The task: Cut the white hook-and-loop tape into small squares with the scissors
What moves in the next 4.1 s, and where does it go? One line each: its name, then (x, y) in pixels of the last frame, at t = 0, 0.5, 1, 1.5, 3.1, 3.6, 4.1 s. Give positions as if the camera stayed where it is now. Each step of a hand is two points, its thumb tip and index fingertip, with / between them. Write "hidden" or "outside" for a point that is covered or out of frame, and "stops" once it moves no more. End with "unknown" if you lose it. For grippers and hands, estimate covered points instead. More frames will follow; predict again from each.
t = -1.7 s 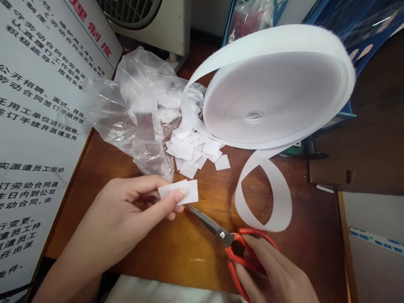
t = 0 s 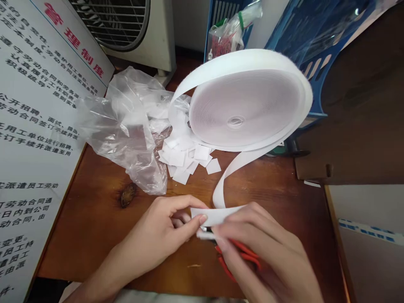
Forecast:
red-handled scissors: (222, 246) (222, 246) (222, 246) (222, 246) (243, 258) (235, 261) (226, 265)
long white hook-and-loop tape strip: (224, 214) (219, 219) (224, 220) (229, 214) (220, 190) (224, 194) (234, 211)
small white cut tape pieces: (201, 218) (204, 219) (204, 219) (210, 217) (184, 196) (187, 204) (197, 219)
left hand: (204, 221)/(207, 218) (208, 220)/(218, 218) (208, 218)/(212, 193) (218, 226)/(217, 226) (192, 193)/(189, 210) (194, 201)/(194, 224) (199, 220)/(198, 249)

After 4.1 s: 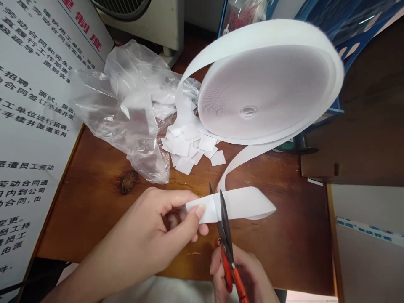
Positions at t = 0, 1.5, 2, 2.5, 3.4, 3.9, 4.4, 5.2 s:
red-handled scissors: (229, 254) hidden hidden (223, 246) (221, 245) (225, 234) (228, 226) (237, 219)
long white hook-and-loop tape strip: (243, 203) (240, 198) (240, 199) (239, 199) (238, 198) (250, 192) (250, 192) (280, 188)
small white cut tape pieces: (201, 210) (204, 204) (204, 204) (204, 205) (203, 204) (201, 204) (196, 205) (189, 146)
left hand: (203, 210)/(201, 238) (204, 204)/(204, 226) (204, 206)/(203, 224) (204, 206)/(204, 226) (202, 203)/(202, 226) (203, 202)/(197, 226) (202, 206)/(175, 224) (192, 147)/(193, 135)

